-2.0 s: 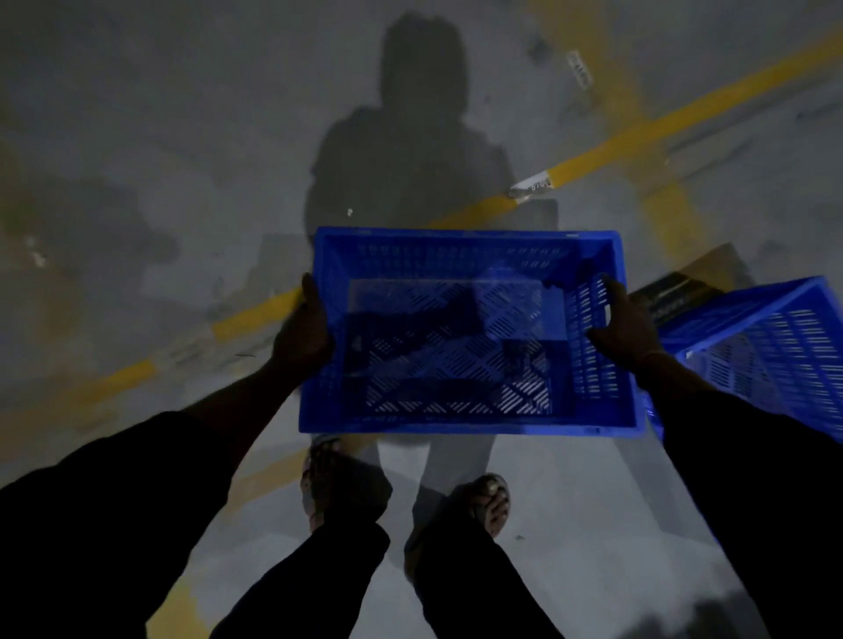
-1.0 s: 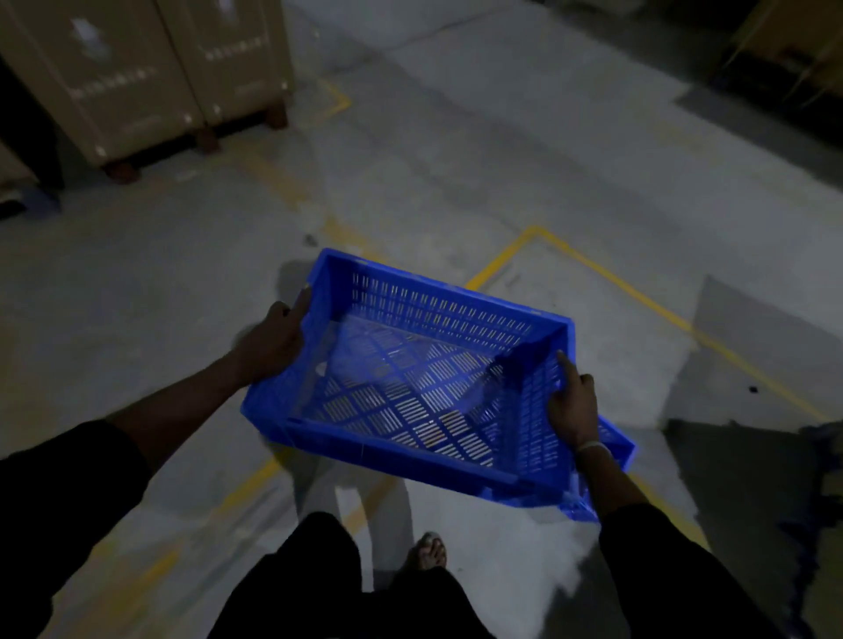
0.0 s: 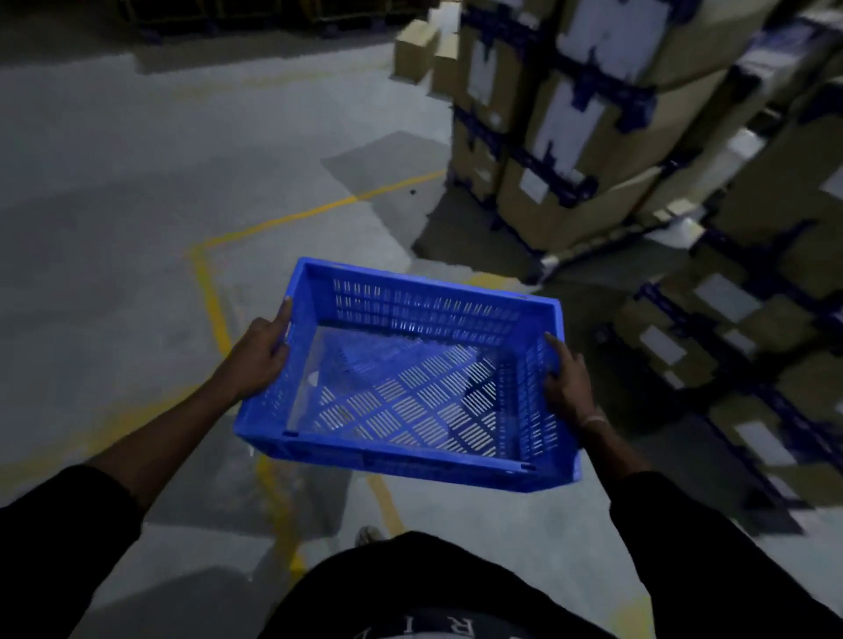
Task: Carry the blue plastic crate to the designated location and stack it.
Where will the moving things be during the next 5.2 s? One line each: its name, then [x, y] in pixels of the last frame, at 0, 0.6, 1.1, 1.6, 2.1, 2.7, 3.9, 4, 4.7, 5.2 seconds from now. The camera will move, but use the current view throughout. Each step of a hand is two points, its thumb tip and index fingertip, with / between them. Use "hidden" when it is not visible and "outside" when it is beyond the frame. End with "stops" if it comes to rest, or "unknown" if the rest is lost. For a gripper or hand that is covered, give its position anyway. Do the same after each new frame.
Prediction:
blue plastic crate: [414, 378] [648, 585] outside outside outside hidden hidden hidden hidden hidden
left hand: [286, 344]/[281, 295] [538, 457]/[564, 409] outside outside outside unknown
right hand: [550, 376]/[547, 338] outside outside outside unknown

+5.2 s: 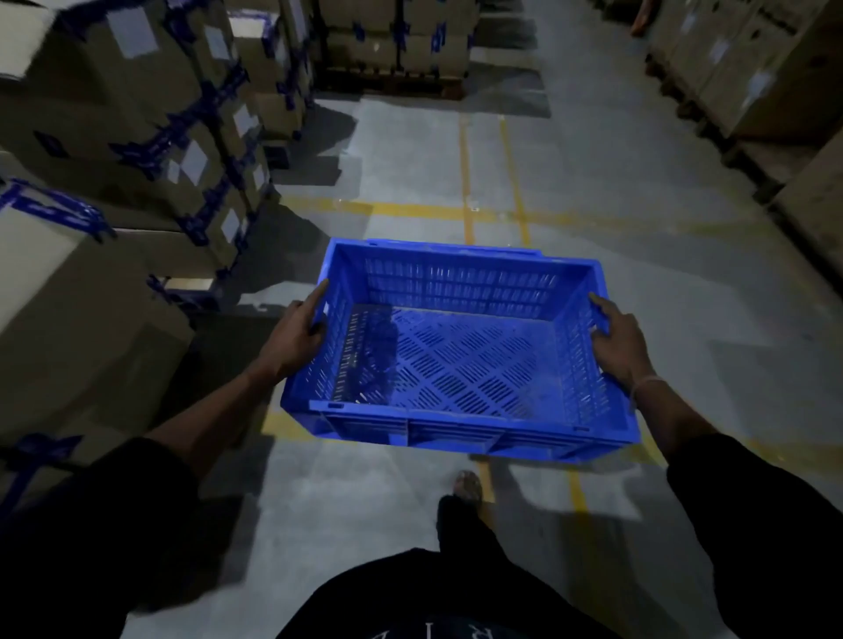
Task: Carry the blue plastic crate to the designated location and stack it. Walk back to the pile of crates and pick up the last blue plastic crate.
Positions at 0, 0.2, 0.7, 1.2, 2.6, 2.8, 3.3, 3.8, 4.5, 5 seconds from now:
blue plastic crate: [460, 353] [463, 311] [465, 259] [459, 262] [462, 260] [462, 260] [462, 260] [462, 260] hidden hidden
left hand: [326, 323]/[329, 274] [351, 280]/[350, 239] [366, 227]/[362, 194] [365, 228]/[358, 190] [351, 281]/[315, 271] [326, 318]/[287, 306] [314, 532]/[243, 550] outside unknown
right hand: [598, 330]/[593, 297] [583, 286]/[589, 252] [571, 228]/[579, 202] [565, 235]/[573, 208] [490, 251]/[515, 226] [455, 242]/[470, 215] [379, 326]/[363, 287] outside/[229, 609] unknown

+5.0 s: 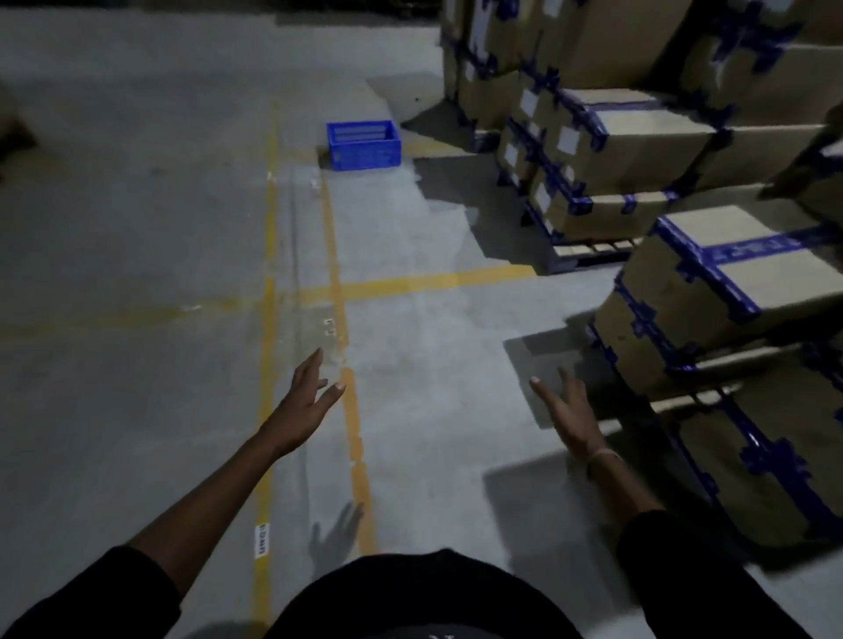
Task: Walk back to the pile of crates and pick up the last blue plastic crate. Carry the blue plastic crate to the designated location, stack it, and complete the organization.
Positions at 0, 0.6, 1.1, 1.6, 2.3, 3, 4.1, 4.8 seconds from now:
blue plastic crate: [364, 145] [364, 145] [364, 145] [364, 145] [364, 145] [364, 145] [367, 143] [365, 92]
left hand: [341, 381]/[321, 347] [298, 248]/[276, 238] [290, 141]/[278, 138] [309, 79]/[296, 74] [309, 44]/[300, 40] [329, 47]/[321, 48] [340, 132]/[331, 134] [331, 79]/[328, 73]
right hand: [532, 377]/[557, 365] [426, 210]/[449, 214] [386, 132]/[409, 145] [389, 73]/[405, 85] [371, 33]/[384, 49] [377, 39]/[387, 48] [384, 131]/[393, 134] [392, 81]/[398, 81]

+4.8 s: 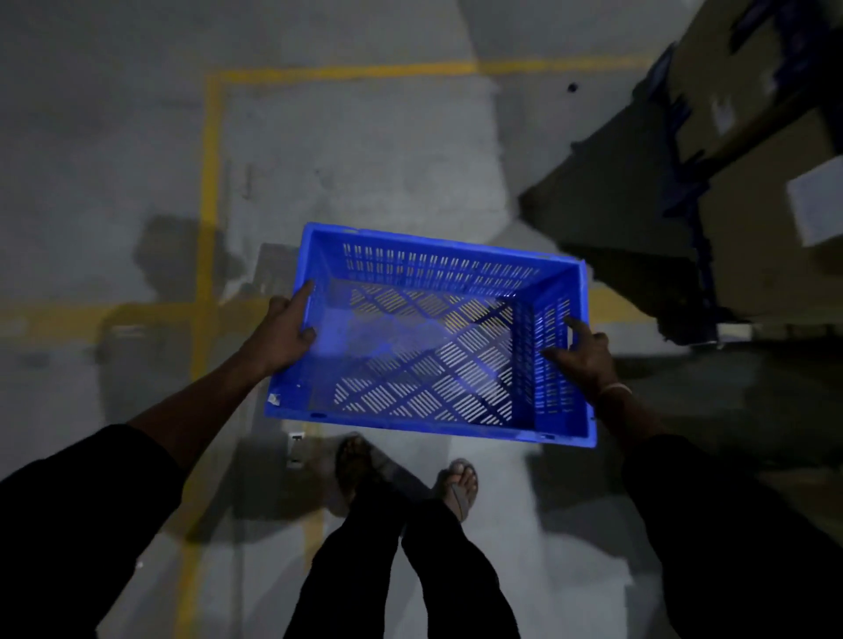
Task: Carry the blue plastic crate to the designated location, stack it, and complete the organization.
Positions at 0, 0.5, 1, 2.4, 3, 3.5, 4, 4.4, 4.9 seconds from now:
blue plastic crate: [435, 337] [503, 389] outside outside hidden hidden hidden hidden hidden
left hand: [311, 329]/[305, 280] [282, 266]/[317, 179] [441, 383]/[544, 349] unknown
right hand: [544, 353]/[567, 323] [811, 585]/[805, 497] outside unknown

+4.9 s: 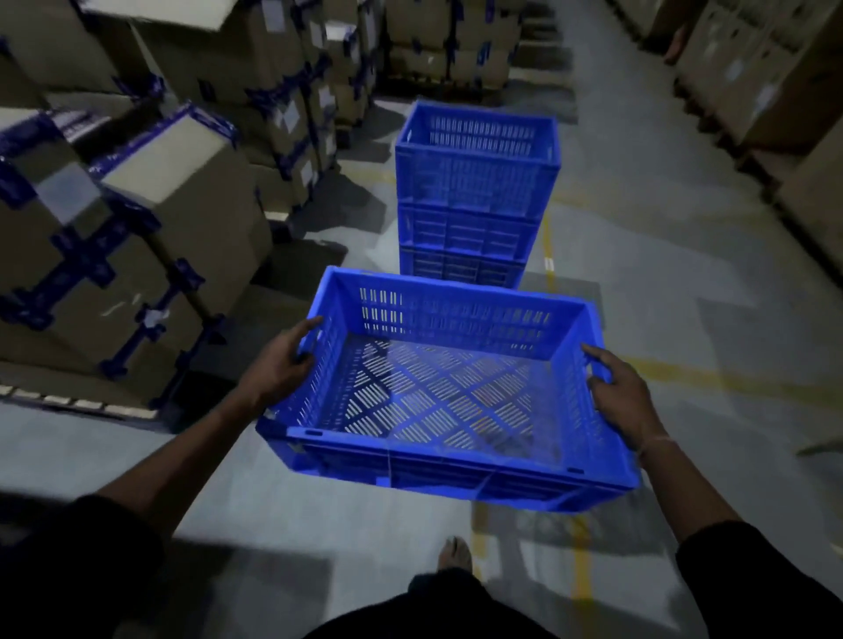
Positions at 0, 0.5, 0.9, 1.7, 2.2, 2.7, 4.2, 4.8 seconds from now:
blue plastic crate: [452, 390] [478, 196] [475, 123] [488, 87] [491, 86] [488, 91] [494, 94] [494, 81]
left hand: [312, 358]/[327, 320] [359, 161]/[364, 129] [379, 84]/[385, 63] [411, 48]/[415, 43] [413, 45]/[416, 39] [408, 57]/[408, 42] [432, 70]/[418, 46] [542, 111]/[532, 105]
right hand: [594, 381]/[582, 350] [594, 177]/[586, 156] [574, 108]/[571, 88] [565, 73]/[566, 62] [568, 76]/[581, 57] [569, 82]/[580, 59] [552, 87]/[581, 66] [582, 50]/[568, 65]

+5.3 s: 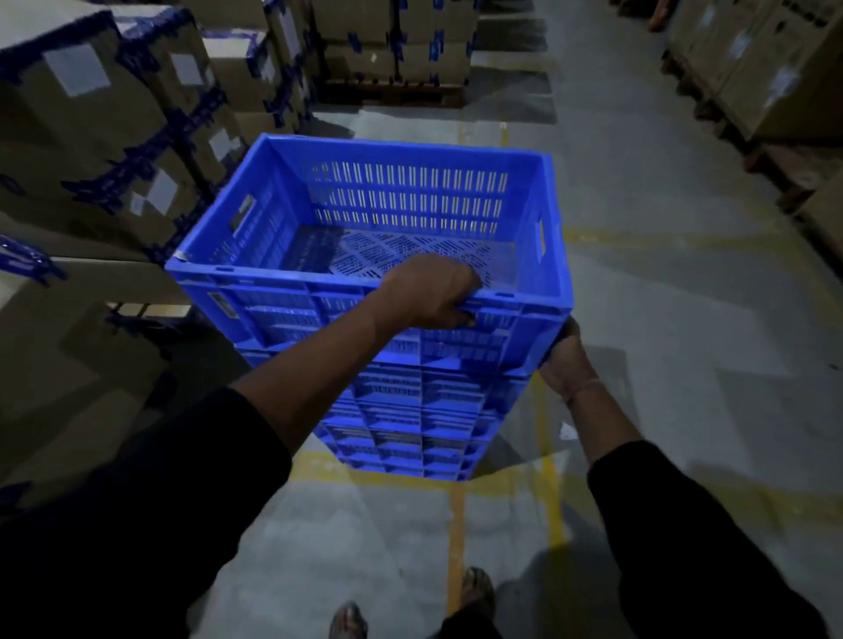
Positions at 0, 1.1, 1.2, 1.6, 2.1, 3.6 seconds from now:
blue plastic crate: [382, 257] [365, 262] [367, 263] [362, 262] [370, 253] [367, 259]
left hand: [472, 317]/[457, 296] [314, 297]/[291, 270] [263, 296]/[241, 247] [130, 293]/[157, 298] [208, 313]/[250, 315] [258, 241]/[246, 208]
right hand: [554, 299]/[525, 303] [399, 263]/[432, 261] [353, 260]/[384, 265] [289, 255]/[339, 260] [297, 257]/[349, 264] [472, 260]/[534, 214]

